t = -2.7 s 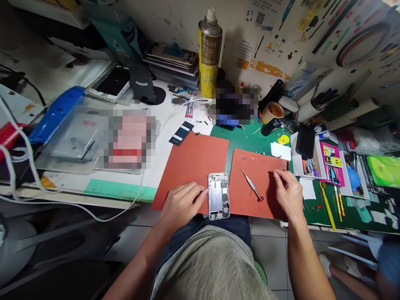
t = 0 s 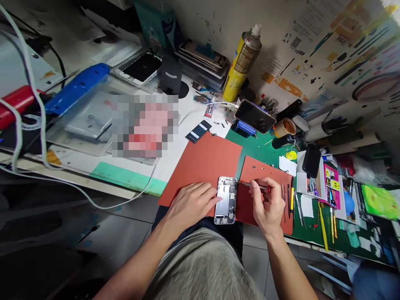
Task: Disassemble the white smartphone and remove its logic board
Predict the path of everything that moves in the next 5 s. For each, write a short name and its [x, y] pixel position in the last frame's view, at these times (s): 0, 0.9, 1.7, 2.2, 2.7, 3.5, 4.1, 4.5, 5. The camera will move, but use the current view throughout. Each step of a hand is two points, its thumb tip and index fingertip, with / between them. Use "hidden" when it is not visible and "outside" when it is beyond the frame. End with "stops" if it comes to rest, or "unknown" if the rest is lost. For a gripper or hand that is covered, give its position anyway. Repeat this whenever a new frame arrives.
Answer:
silver screwdriver with red cap: [255, 186] [250, 183] [248, 182] [249, 182] [253, 185] [271, 198] [293, 216] [286, 219] [287, 216]
left hand: [219, 196]/[212, 199] [220, 197]/[211, 199] [220, 197]/[212, 198] [220, 197]/[212, 198] [219, 196]/[212, 199] [250, 193]/[253, 191] [277, 182]/[273, 185] [282, 175]/[275, 176] [284, 174]/[280, 178]
right hand: [255, 186]/[259, 182] [246, 183]/[246, 183] [246, 184]/[247, 184] [247, 185]/[248, 182] [252, 185]/[257, 185] [279, 193]/[284, 199] [302, 213]/[304, 220] [297, 215]/[298, 223] [297, 213]/[298, 221]

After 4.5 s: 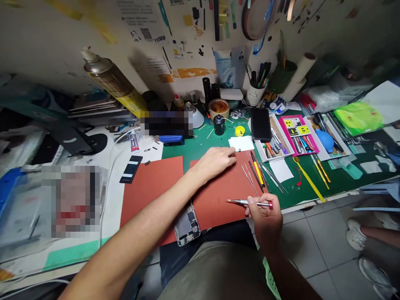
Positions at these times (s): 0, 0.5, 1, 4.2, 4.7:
silver screwdriver with red cap: [249, 203] [249, 201] [247, 203] [290, 185] [290, 185]
left hand: [234, 160]/[231, 164] [232, 159]/[235, 163] [194, 167]/[194, 170] unknown
right hand: [250, 197]/[260, 202] [250, 194]/[260, 199] [244, 199]/[255, 200] [307, 174]/[304, 177] [326, 167]/[327, 172]

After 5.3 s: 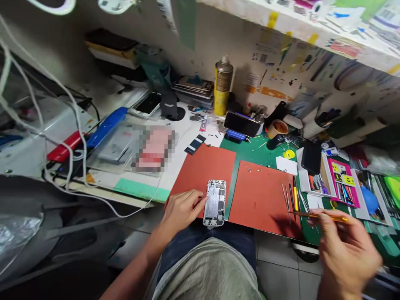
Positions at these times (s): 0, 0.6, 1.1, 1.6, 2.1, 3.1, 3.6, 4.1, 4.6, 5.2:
gold precision screwdriver: [322, 217] [232, 186] [225, 183] [223, 183] [222, 183] [214, 181] [214, 181] [214, 181] [216, 180] [217, 181]
left hand: [206, 198]/[202, 200] [207, 204]/[208, 198] [207, 204]/[206, 200] [207, 204]/[207, 199] [207, 204]/[207, 200] [210, 207]/[207, 202] [209, 207]/[207, 202] [207, 204]/[206, 201] stops
right hand: [317, 215]/[324, 213] [235, 189]/[234, 183] [225, 184]/[223, 179] [224, 184]/[222, 180] [223, 184]/[222, 179] [214, 182]/[217, 181] [215, 183]/[216, 181] [216, 182]/[215, 181] stops

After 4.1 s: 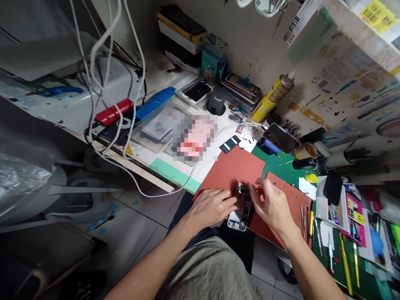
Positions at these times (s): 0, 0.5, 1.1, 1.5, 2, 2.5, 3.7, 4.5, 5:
gold precision screwdriver: [256, 187] [258, 186] [259, 188] [260, 188] [261, 189] [274, 193] [299, 226] stops
left hand: [237, 206]/[234, 202] [237, 206]/[234, 201] [237, 206]/[234, 202] [237, 206]/[234, 202] [237, 206]/[234, 202] [239, 201]/[239, 196] [309, 195]/[300, 195] [299, 190]/[292, 191] [299, 190]/[291, 191]
right hand: [255, 188]/[254, 186] [256, 189]/[256, 187] [256, 190]/[255, 188] [257, 190]/[257, 187] [257, 191]/[257, 187] [274, 189]/[279, 191] [304, 224]/[303, 228] [299, 223]/[299, 225] [300, 224]/[300, 226]

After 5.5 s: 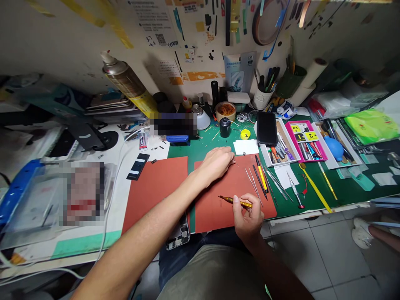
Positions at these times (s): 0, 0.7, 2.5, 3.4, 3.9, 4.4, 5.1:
gold precision screwdriver: [236, 201] [236, 201] [225, 206] [219, 207] [205, 200] [174, 202] [172, 209]
left hand: [233, 160]/[230, 164] [234, 166]/[232, 168] outside [173, 254]/[169, 243] [172, 253]/[173, 241] [168, 253]/[172, 247] [164, 256]/[166, 249]
right hand: [236, 198]/[240, 198] [236, 198]/[240, 199] [231, 199]/[243, 198] [228, 201]/[239, 202] [216, 207]/[224, 205] [188, 205]/[191, 206] [177, 243]/[184, 239]

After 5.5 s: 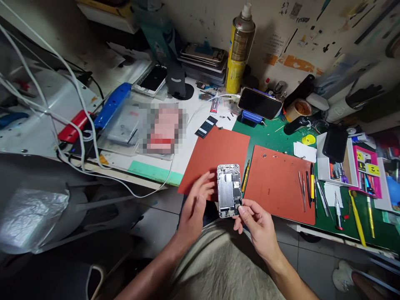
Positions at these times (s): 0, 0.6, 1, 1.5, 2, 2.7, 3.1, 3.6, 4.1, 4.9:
left hand: [200, 195]/[209, 174] [238, 208]/[233, 182] [241, 207]/[233, 183] [240, 211]/[235, 184] [236, 211]/[235, 184] [229, 199]/[233, 183] [230, 198]/[233, 183] [230, 197]/[231, 180] [229, 196]/[231, 180] [218, 188]/[230, 184]
right hand: [241, 207]/[234, 206] [243, 210]/[238, 207] [244, 212]/[237, 208] [243, 212]/[237, 207] [245, 213]/[243, 206] [239, 203]/[236, 193] [237, 201]/[234, 190] [237, 197]/[236, 191] [241, 198]/[239, 191] [236, 202]/[235, 192]

